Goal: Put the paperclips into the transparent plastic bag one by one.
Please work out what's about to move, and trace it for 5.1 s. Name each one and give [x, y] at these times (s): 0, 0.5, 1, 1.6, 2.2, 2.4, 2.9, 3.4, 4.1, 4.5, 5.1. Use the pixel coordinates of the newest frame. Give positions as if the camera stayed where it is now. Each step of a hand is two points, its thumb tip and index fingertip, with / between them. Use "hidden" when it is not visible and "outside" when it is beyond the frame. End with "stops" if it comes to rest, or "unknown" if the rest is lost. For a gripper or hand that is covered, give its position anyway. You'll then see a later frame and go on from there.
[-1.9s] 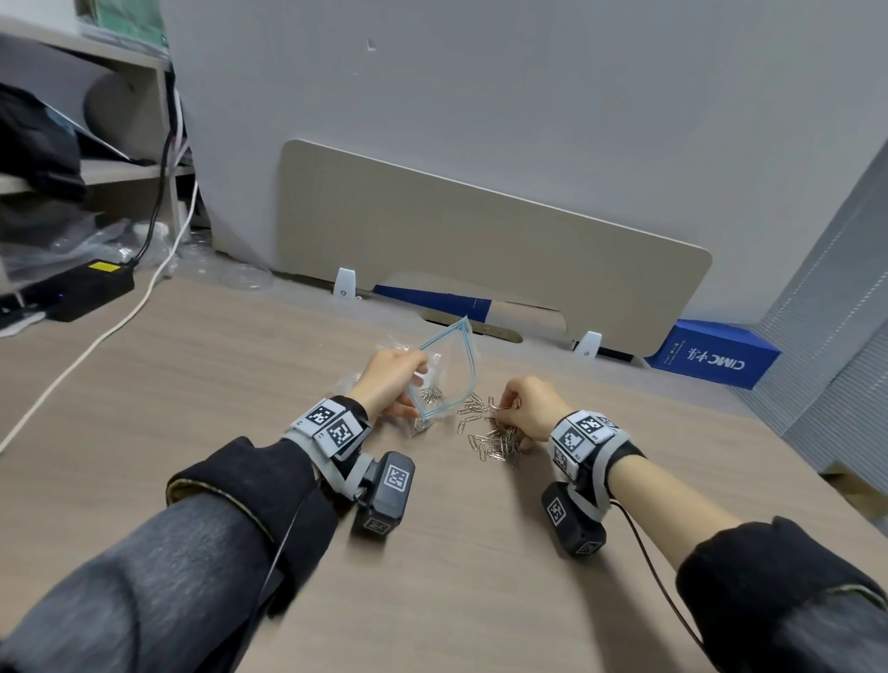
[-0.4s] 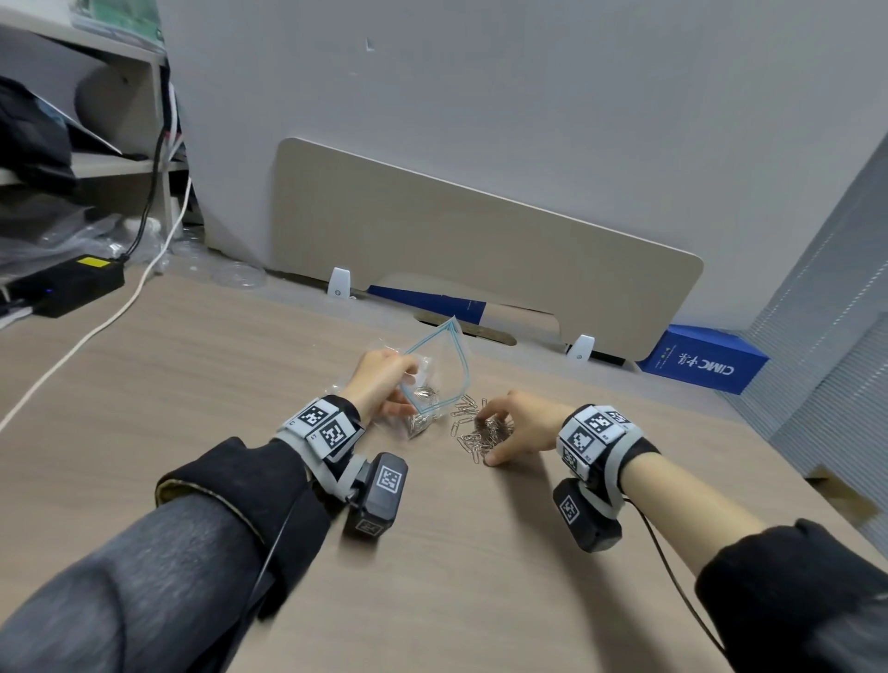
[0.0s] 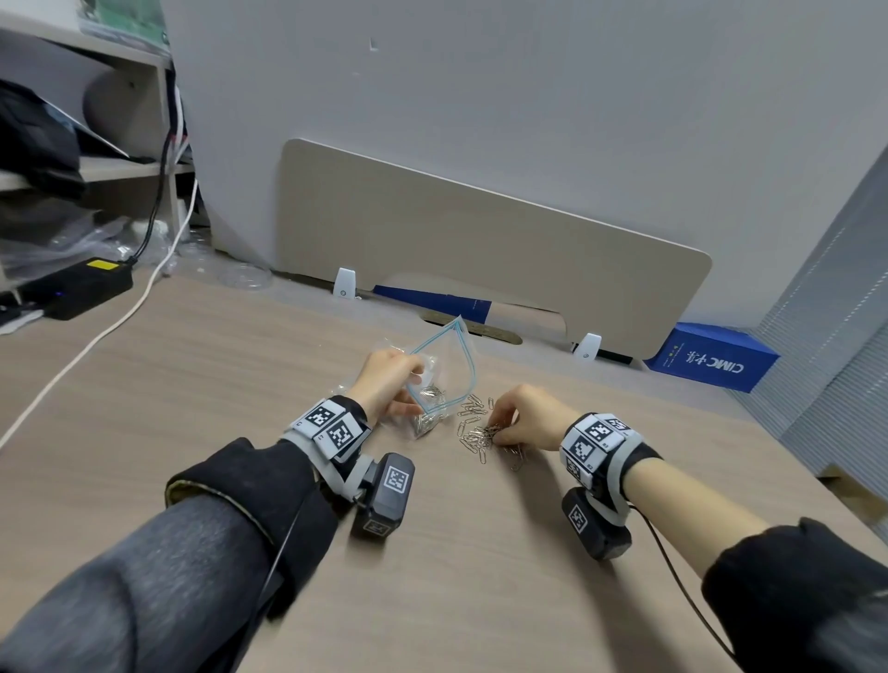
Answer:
bunch of silver paperclips: [484, 430] [489, 431] [483, 428] [483, 428] [500, 443] [506, 448] [506, 441] [499, 437] stops
left hand: [424, 367]/[423, 369] [423, 368]/[424, 369] [426, 367]/[426, 370] [398, 355]/[405, 357] [399, 357]/[407, 358] [401, 359]/[409, 359] [416, 364]/[421, 365] [419, 366]/[421, 367] stops
right hand: [495, 439]/[492, 429] [503, 420]/[505, 421] [438, 359]/[437, 358] [495, 390]/[484, 381] [454, 430]/[449, 423] [470, 436]/[467, 433] [536, 425]/[528, 427] [493, 458]/[499, 420] [509, 430]/[505, 428] [517, 420]/[515, 423] [456, 358]/[451, 361]

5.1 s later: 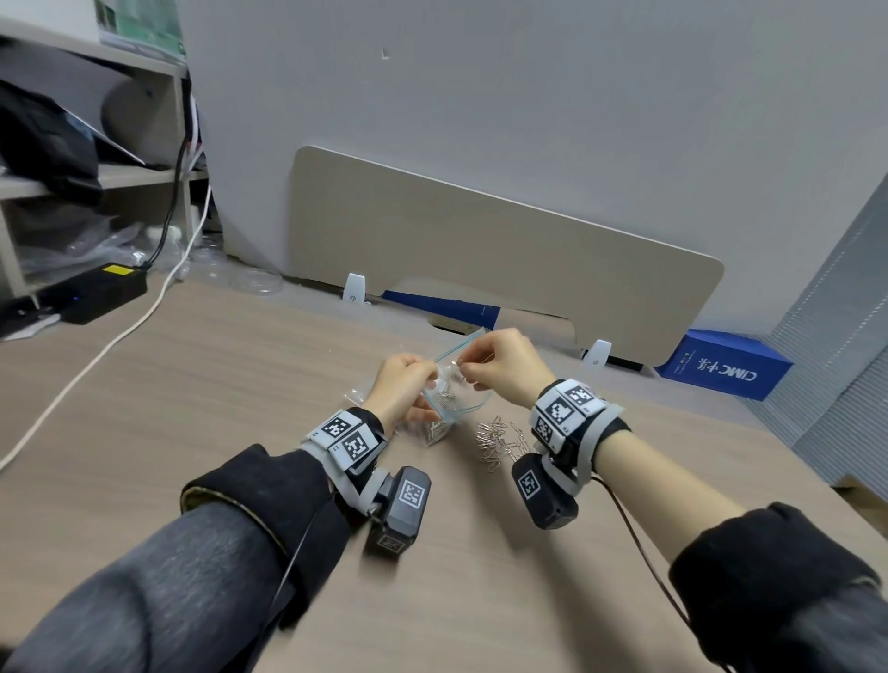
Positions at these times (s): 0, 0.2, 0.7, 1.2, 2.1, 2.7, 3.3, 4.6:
right hand: [467, 365]/[461, 367] [472, 363]/[460, 367] [553, 452]/[555, 454] [551, 468]/[556, 469] [491, 442]/[484, 431] [512, 428]/[506, 431] [472, 376]/[466, 374] [516, 452]/[519, 452]

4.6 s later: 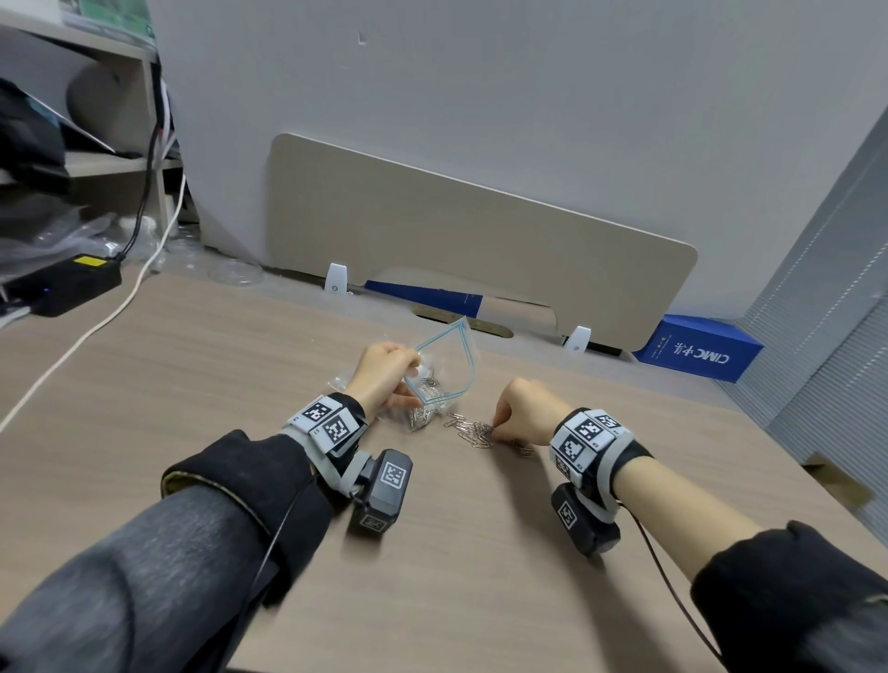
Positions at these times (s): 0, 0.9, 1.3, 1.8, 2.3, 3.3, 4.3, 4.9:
right hand: [497, 434]/[500, 434] [490, 358]/[494, 365] [477, 334]/[470, 347] [458, 438]/[457, 413] [466, 420]/[468, 422] [470, 341]/[464, 350] [481, 431]/[485, 435] [534, 426]/[519, 429]

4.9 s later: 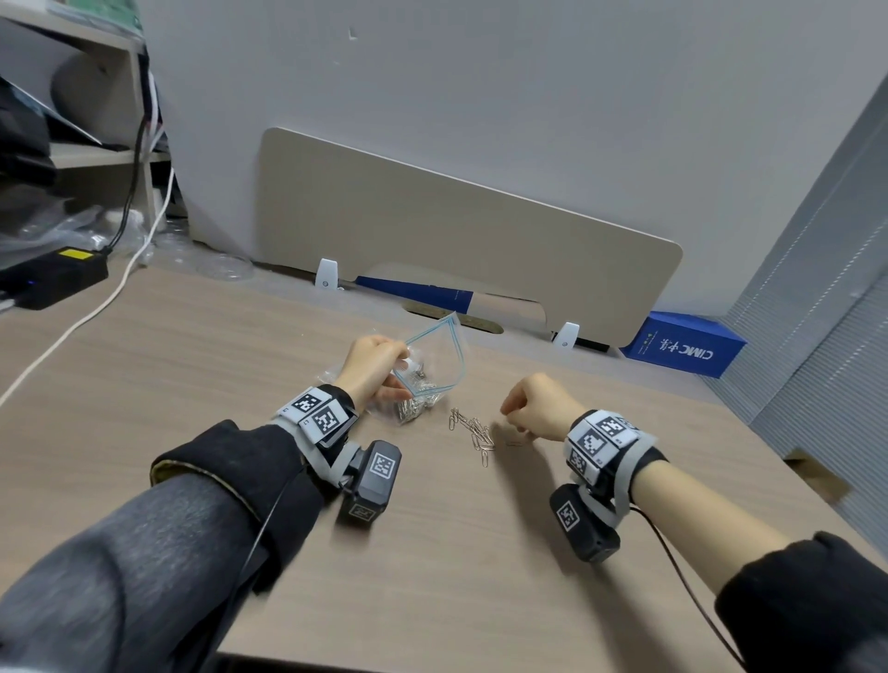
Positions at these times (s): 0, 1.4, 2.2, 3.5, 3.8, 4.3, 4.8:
right hand: [522, 418]/[508, 422] [472, 424]/[476, 424] [486, 387]/[492, 378] [452, 412]/[465, 406] [454, 414]/[467, 409] [487, 344]/[489, 351] [487, 352]/[490, 361]

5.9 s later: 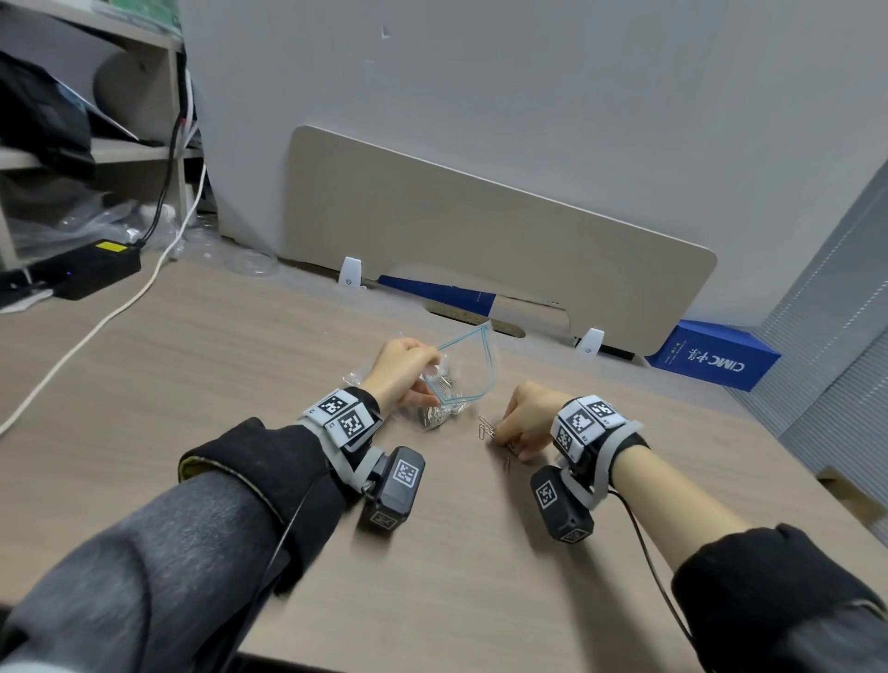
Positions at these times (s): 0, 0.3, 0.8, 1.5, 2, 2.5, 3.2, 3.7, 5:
bunch of silver paperclips: [495, 438] [495, 439] hidden hidden hidden hidden hidden hidden [446, 411]
right hand: [497, 443]/[507, 444] [499, 444]/[506, 442] [499, 371]/[505, 371] [485, 408]/[500, 423] [472, 433]/[490, 438] [498, 426]/[510, 435] [502, 366]/[502, 375] [506, 460]/[498, 451] [482, 360]/[494, 370]

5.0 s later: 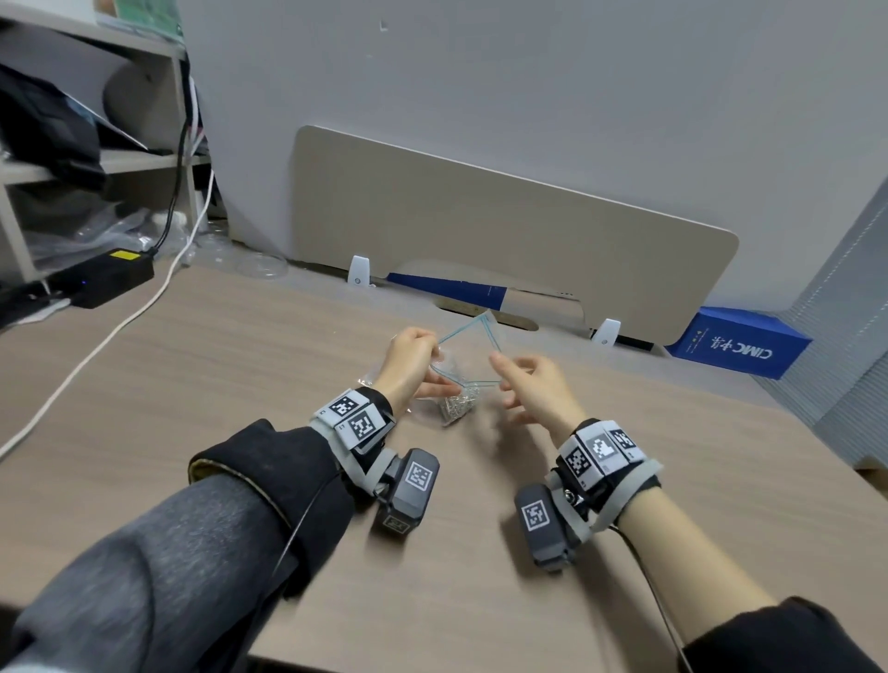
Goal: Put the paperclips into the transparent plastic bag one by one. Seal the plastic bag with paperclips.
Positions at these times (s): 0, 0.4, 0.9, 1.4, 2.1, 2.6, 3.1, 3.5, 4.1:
clear zip bag with blue seal: [461, 370] [471, 373] [530, 371] [545, 354] [538, 364] [533, 366] [534, 356] [517, 337] [510, 342]
bunch of silver paperclips: [455, 408] [456, 410] [515, 433] [530, 422] [530, 422] [530, 423] [535, 427] [526, 408] [523, 410]
left hand: [431, 350]/[442, 342] [469, 329]/[477, 331] [523, 309]/[508, 329] [526, 273]/[519, 261] [581, 310]/[572, 316] [572, 304]/[560, 319] [585, 283]/[573, 291] [557, 263]/[550, 269] [548, 280]/[545, 286]
right hand: [491, 354]/[505, 365] [501, 347]/[497, 356] [583, 311]/[572, 315] [614, 310]/[603, 322] [596, 313]/[584, 316] [591, 315]/[588, 317] [604, 292]/[597, 294] [576, 269]/[574, 273] [567, 280]/[562, 286]

